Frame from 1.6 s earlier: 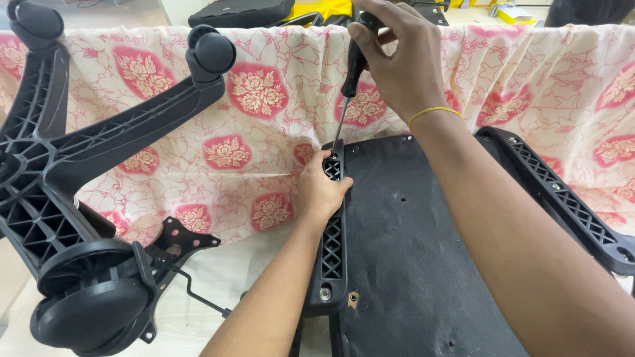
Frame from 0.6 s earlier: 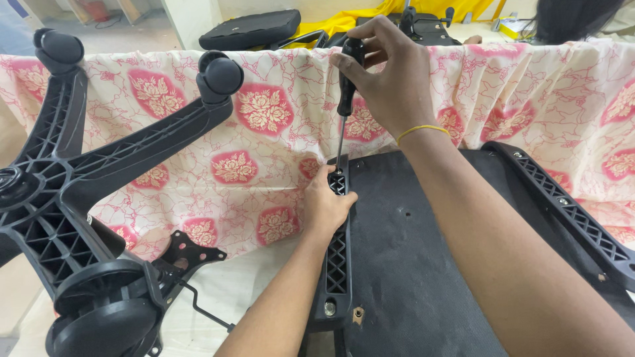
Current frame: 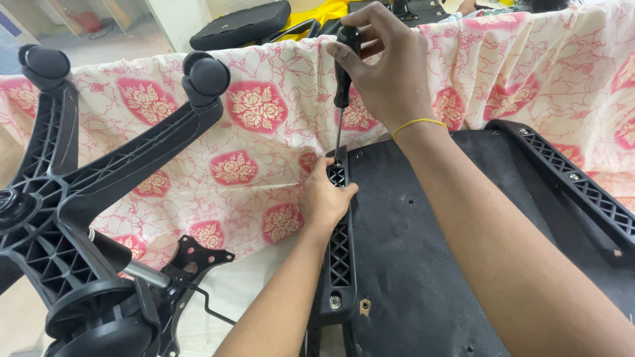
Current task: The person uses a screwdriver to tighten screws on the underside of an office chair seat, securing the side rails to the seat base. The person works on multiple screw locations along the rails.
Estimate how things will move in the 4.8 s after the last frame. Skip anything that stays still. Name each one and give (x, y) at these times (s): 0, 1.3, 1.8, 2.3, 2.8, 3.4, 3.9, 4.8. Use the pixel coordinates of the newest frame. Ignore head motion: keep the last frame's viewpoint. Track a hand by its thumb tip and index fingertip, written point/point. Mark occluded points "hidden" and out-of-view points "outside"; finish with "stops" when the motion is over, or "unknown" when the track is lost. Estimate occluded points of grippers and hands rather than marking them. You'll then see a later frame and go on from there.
black-handled screwdriver: (342, 89) (341, 92) (333, 74) (338, 76) (328, 80) (337, 75) (327, 77) (348, 73)
left hand: (353, 185)/(331, 161) (350, 191)/(321, 151) (340, 72)/(320, 34) (349, 68)/(337, 38) (339, 66)/(315, 58) (343, 72)/(339, 57) (339, 75)/(318, 66) (352, 74)/(345, 44)
right hand: (330, 46)/(347, 26) (335, 55)/(332, 30) (337, 66)/(338, 53) (326, 24)/(339, 15) (319, 43)/(319, 21) (329, 33)/(325, 15) (321, 38)/(307, 17) (338, 32)/(345, 7)

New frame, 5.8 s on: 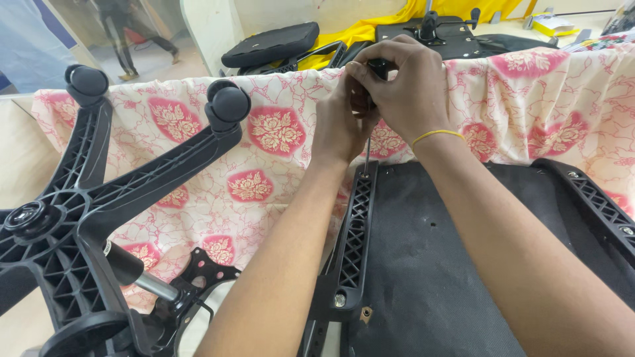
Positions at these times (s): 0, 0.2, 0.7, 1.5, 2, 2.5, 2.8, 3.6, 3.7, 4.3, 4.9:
left hand: (382, 104)/(366, 79) (379, 107)/(371, 88) (380, 105)/(376, 85) (381, 107)/(374, 86) (381, 110)/(374, 90) (382, 109)/(368, 94) (382, 107)/(369, 93) (371, 106)/(369, 89) (371, 108)/(372, 89) (380, 109)/(369, 96) (382, 106)/(376, 88)
right hand: (358, 70)/(363, 53) (362, 70)/(364, 45) (367, 72)/(374, 45) (370, 75)/(372, 47) (366, 73)/(369, 51) (369, 70)/(367, 51) (360, 65)/(369, 44) (366, 63)/(363, 57) (366, 66)/(363, 59) (366, 66)/(370, 50) (373, 68)/(369, 54)

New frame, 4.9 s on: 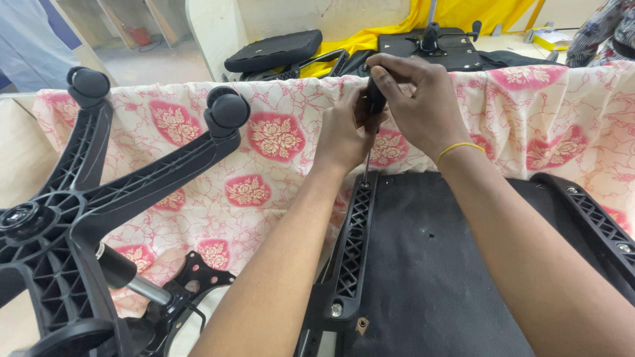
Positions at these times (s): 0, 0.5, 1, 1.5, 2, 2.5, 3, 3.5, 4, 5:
left hand: (383, 113)/(378, 95) (385, 111)/(380, 94) (390, 119)/(374, 105) (387, 114)/(374, 102) (386, 116)/(377, 99) (384, 117)/(378, 96) (389, 115)/(381, 97) (389, 118)/(379, 101) (385, 114)/(374, 100) (390, 125)/(375, 107)

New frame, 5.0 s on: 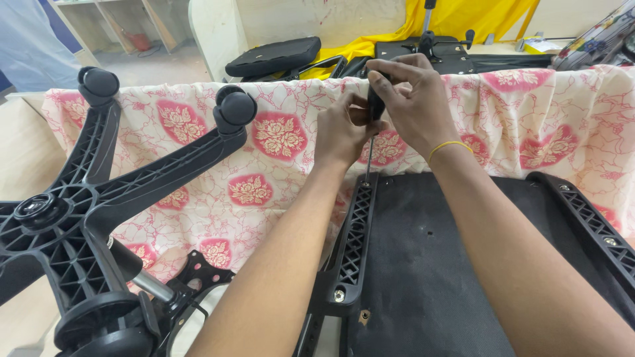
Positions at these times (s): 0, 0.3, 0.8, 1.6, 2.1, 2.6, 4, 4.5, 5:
black-handled screwdriver: (375, 117) (368, 119) (373, 119) (380, 124) (389, 122) stops
left hand: (386, 126)/(371, 109) (376, 120)/(373, 106) (380, 125)/(369, 111) (376, 130)/(385, 110) (387, 127)/(388, 109) (388, 127)/(389, 108) (385, 132)/(389, 115) stops
right hand: (375, 80)/(371, 64) (368, 80)/(366, 66) (379, 84)/(374, 64) (383, 95)/(391, 72) (401, 91)/(403, 69) (401, 95)/(404, 72) (391, 92)/(410, 76) stops

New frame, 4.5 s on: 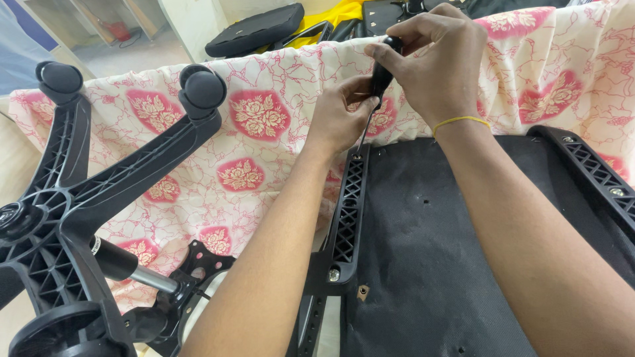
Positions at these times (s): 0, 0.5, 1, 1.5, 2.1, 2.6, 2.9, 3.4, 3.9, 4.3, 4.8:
black-handled screwdriver: (378, 89) (377, 89) (374, 88) (371, 90) (362, 88) stops
left hand: (376, 99)/(377, 80) (376, 98)/(377, 79) (375, 98)/(375, 78) (372, 97)/(372, 80) (371, 94)/(368, 77) (370, 94)/(373, 80) (372, 94)/(370, 81) (374, 94)/(371, 81) (380, 101)/(365, 91) (375, 94)/(371, 80) (373, 94)/(368, 80)
right hand: (375, 52)/(394, 29) (374, 50)/(393, 28) (370, 49)/(388, 26) (368, 48)/(381, 26) (352, 50)/(357, 28) (353, 51)/(360, 27) (351, 53)/(358, 27) (356, 49)/(364, 28) (363, 51)/(357, 27) (358, 52)/(358, 28) (358, 44)/(352, 25)

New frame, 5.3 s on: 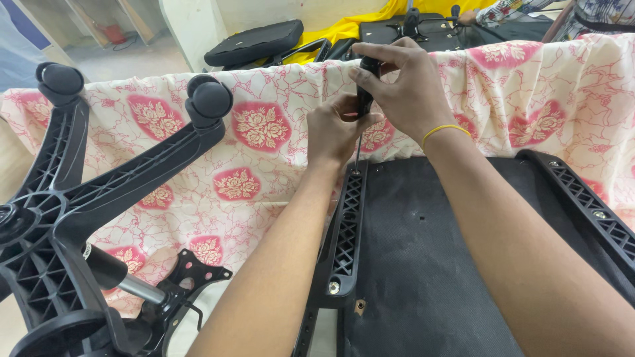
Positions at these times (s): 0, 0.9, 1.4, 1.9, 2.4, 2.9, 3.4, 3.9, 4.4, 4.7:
left hand: (381, 115)/(368, 102) (372, 113)/(370, 96) (372, 111)/(369, 97) (385, 118)/(365, 106) (377, 104)/(369, 89) (374, 104)/(371, 86) (373, 103)/(370, 84) (382, 115)/(369, 100) (379, 117)/(364, 105) (380, 116)/(367, 106)
right hand: (358, 75)/(358, 44) (364, 72)/(365, 51) (365, 72)/(365, 52) (375, 61)/(371, 50) (366, 64)/(363, 49) (370, 61)/(362, 51) (361, 62)/(362, 40) (361, 69)/(365, 45) (361, 71)/(364, 52) (357, 72)/(380, 59)

